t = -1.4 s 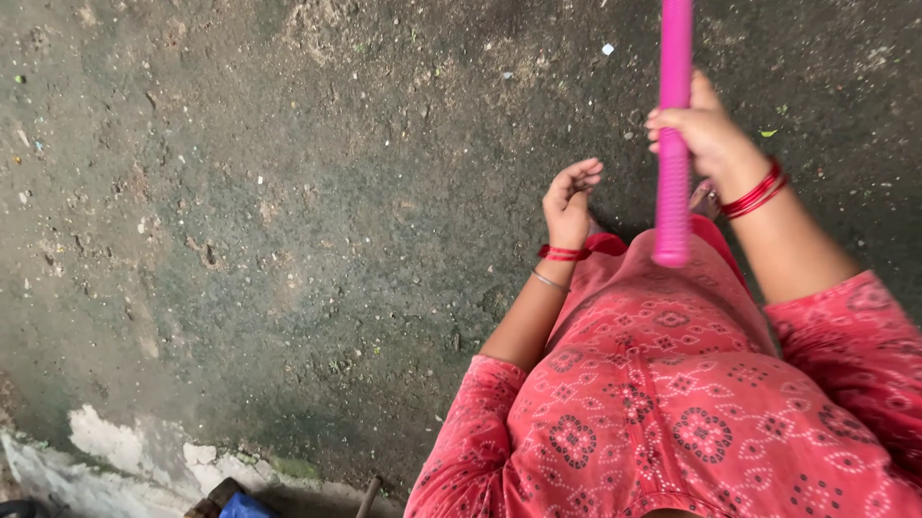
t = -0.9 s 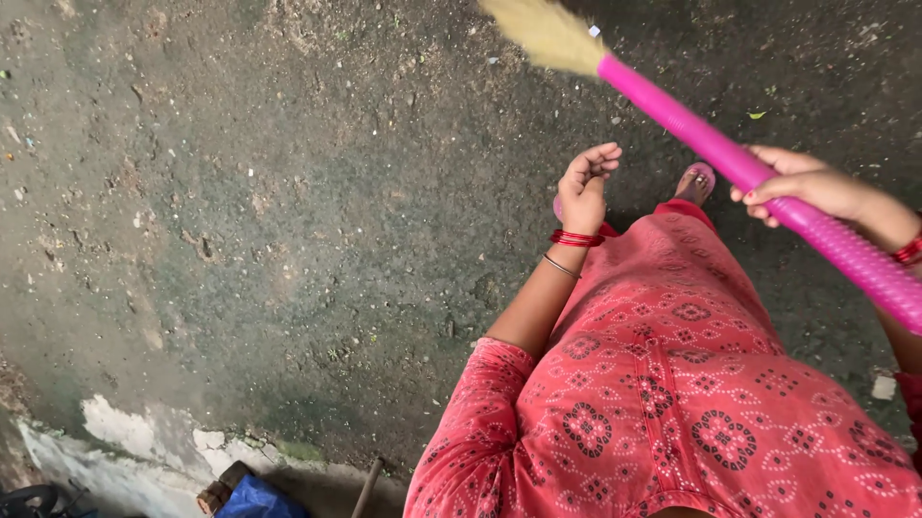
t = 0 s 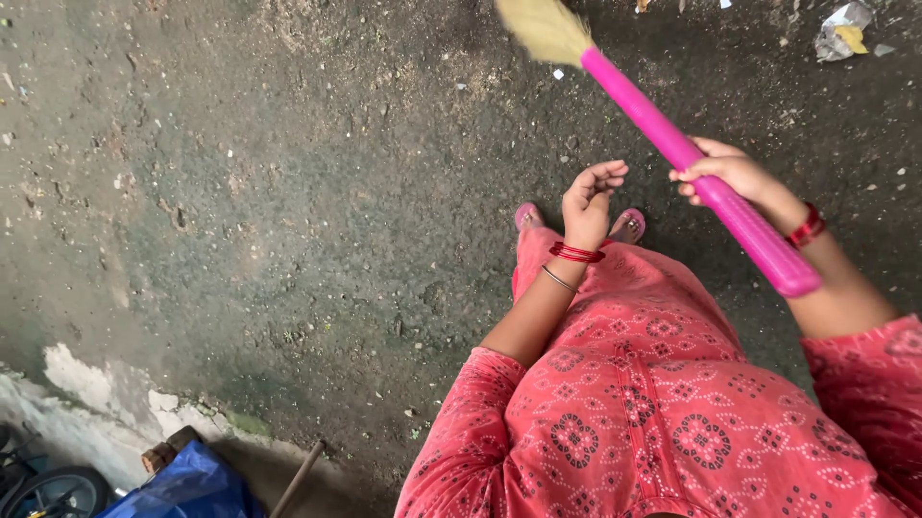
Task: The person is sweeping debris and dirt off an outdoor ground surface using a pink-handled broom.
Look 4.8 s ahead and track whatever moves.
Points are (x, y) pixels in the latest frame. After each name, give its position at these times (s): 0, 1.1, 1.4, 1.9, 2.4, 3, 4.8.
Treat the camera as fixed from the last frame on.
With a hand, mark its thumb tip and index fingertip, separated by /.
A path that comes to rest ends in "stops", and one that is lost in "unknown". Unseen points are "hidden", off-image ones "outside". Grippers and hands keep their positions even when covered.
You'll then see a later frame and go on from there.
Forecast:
pink-handled broom: (655, 127) (776, 117) (694, 91) (698, 47) outside outside (333, 190)
left hand: (603, 195)/(616, 164) (598, 106)/(626, 78) (567, 102)/(594, 75) (546, 75)/(568, 46) (507, 74)/(524, 38) (555, 3)/(585, 19) (339, 199)/(348, 190)
right hand: (684, 172)/(668, 141) (708, 149)/(745, 133) (654, 133)/(682, 111) (639, 102)/(668, 80) (534, 60)/(550, 36) (546, 59)/(547, 27) unknown

